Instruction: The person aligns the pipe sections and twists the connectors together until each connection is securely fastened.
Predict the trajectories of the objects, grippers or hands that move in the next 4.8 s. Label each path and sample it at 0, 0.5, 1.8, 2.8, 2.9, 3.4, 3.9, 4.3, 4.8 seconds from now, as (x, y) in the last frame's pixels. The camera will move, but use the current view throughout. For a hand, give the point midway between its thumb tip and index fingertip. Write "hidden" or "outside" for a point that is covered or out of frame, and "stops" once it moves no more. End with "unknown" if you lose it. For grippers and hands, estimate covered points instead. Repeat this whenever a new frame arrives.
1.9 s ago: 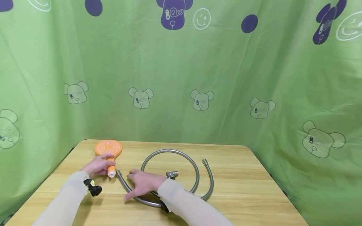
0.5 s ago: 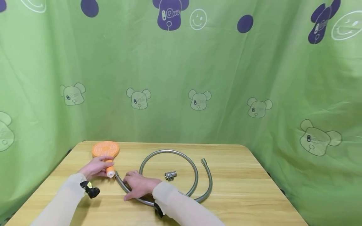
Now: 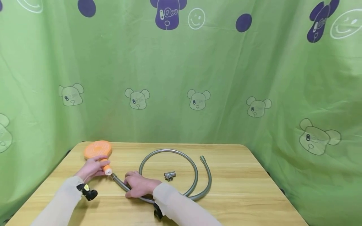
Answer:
orange shower head: (99, 153) (95, 146) (91, 145) (90, 146) (90, 145) (89, 145) (89, 144) (89, 142) (87, 140)
left hand: (119, 159) (117, 153) (115, 151) (115, 153) (115, 152) (115, 152) (115, 151) (115, 150) (115, 148)
right hand: (135, 190) (135, 189) (134, 182) (131, 170) (131, 170) (130, 170) (129, 166) (128, 167) (126, 163)

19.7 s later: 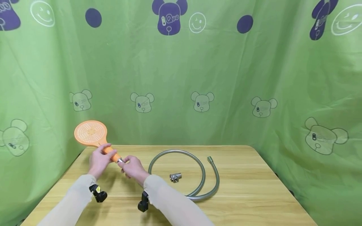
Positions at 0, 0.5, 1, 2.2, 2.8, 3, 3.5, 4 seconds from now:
orange shower head: (93, 137) (95, 139) (96, 140) (102, 143) (103, 147) (104, 148) (104, 151) (106, 152)
left hand: (124, 146) (124, 147) (125, 149) (126, 153) (127, 155) (127, 156) (127, 158) (128, 159)
right hand: (130, 163) (131, 164) (133, 164) (147, 161) (156, 160) (158, 160) (162, 160) (162, 161)

